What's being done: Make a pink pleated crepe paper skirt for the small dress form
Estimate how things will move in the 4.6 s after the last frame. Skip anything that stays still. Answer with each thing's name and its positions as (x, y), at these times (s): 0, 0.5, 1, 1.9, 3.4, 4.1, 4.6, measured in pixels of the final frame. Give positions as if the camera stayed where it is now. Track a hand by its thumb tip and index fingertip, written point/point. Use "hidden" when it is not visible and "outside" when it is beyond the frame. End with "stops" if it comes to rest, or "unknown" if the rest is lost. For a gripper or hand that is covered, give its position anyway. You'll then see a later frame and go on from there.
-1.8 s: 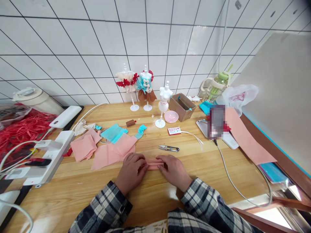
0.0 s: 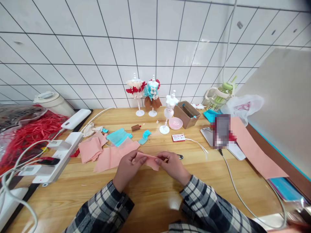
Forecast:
folded pink crepe paper strip: (148, 160) (148, 152) (148, 149) (149, 153) (146, 151) (150, 183) (153, 178)
small black thread snips: (179, 157) (179, 157) (179, 157) (170, 149) (159, 163) (166, 182) (168, 164)
left hand: (146, 158)/(145, 158) (151, 155)/(149, 158) (150, 152)/(149, 155) (154, 157)/(153, 158) (153, 157)/(152, 158) (149, 156)/(161, 176) (160, 170)/(157, 174)
right hand: (156, 161)/(154, 161) (152, 157)/(151, 157) (160, 151)/(158, 154) (166, 158)/(170, 156) (161, 166)/(160, 170) (168, 174)/(164, 178) (162, 168)/(160, 166)

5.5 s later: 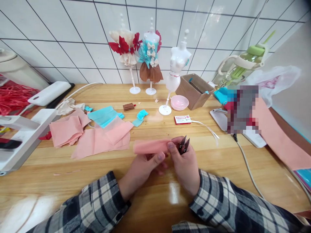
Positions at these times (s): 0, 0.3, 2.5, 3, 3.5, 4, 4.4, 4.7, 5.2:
folded pink crepe paper strip: (152, 147) (150, 149) (143, 147) (143, 145) (142, 143) (141, 140) (142, 140) (141, 143) (140, 144)
small black thread snips: (184, 146) (182, 146) (160, 148) (161, 148) (159, 151) (157, 154) (156, 154) (160, 150) (158, 151)
left hand: (165, 155)/(166, 156) (164, 151)/(162, 161) (157, 144)/(159, 150) unknown
right hand: (170, 142)/(172, 145) (166, 144)/(169, 147) (159, 151)/(157, 157) (160, 151)/(159, 159) (158, 153)/(157, 161) (157, 155)/(157, 165) (157, 156)/(158, 165) (160, 152)/(159, 162) (159, 153)/(160, 162)

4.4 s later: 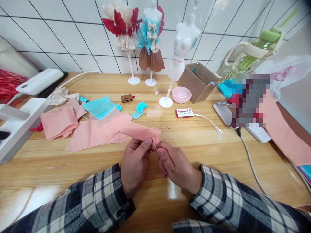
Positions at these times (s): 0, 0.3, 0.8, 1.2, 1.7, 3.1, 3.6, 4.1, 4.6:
folded pink crepe paper strip: (141, 133) (140, 136) (139, 136) (139, 134) (140, 136) (140, 135) (149, 149) (144, 151) (142, 145)
small black thread snips: (156, 148) (160, 144) (158, 144) (158, 146) (159, 145) (172, 135) (172, 143) (168, 148) (156, 148)
left hand: (152, 139)/(150, 141) (154, 140)/(154, 143) (153, 140)/(155, 142) (153, 139)/(153, 144) (154, 140)/(154, 146) (152, 138)/(150, 138) (136, 153)/(141, 120) (155, 151)/(145, 157) (152, 143)/(150, 149)
right hand: (157, 149)/(158, 159) (160, 146)/(159, 156) (159, 146)/(160, 155) (158, 149)/(161, 158) (158, 148)/(159, 157) (169, 141)/(162, 139) (161, 151)/(164, 150) (155, 153)/(158, 151) (159, 149)/(158, 159)

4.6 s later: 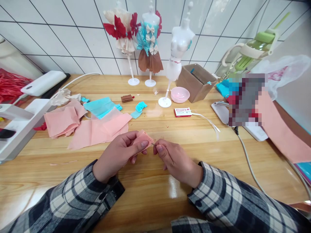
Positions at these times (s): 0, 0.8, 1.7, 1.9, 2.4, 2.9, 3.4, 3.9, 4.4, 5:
folded pink crepe paper strip: (141, 142) (145, 147) (144, 152) (145, 152) (145, 152) (146, 152) (146, 153) (143, 144) (141, 147) (139, 144)
left hand: (150, 140)/(148, 147) (154, 144)/(152, 151) (154, 145)/(150, 151) (155, 144)/(151, 151) (156, 144)/(152, 151) (154, 142)/(153, 151) (156, 145)/(153, 152) (149, 143)/(148, 148) (147, 145)/(144, 150) (145, 140)/(144, 144)
right hand: (157, 146)/(157, 156) (155, 147)/(156, 157) (156, 147)/(156, 156) (155, 147)/(156, 157) (155, 147)/(156, 156) (156, 147)/(156, 156) (157, 147)/(155, 156) (155, 149)/(158, 159) (153, 152)/(160, 161) (153, 152)/(159, 162)

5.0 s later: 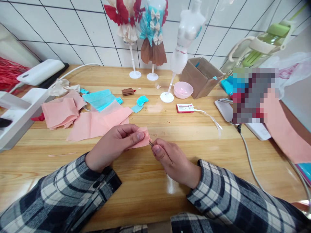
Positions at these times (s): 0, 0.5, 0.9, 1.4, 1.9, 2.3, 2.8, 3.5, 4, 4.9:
folded pink crepe paper strip: (140, 138) (142, 140) (143, 141) (140, 135) (145, 140) (145, 141) (143, 141) (140, 145) (144, 139) (144, 141)
left hand: (146, 135)/(144, 139) (147, 138)/(146, 143) (149, 138)/(147, 142) (145, 131)/(140, 139) (152, 136)/(148, 142) (150, 137)/(147, 141) (149, 139)/(146, 142) (146, 144)/(143, 147) (149, 135)/(144, 141) (149, 135)/(148, 140)

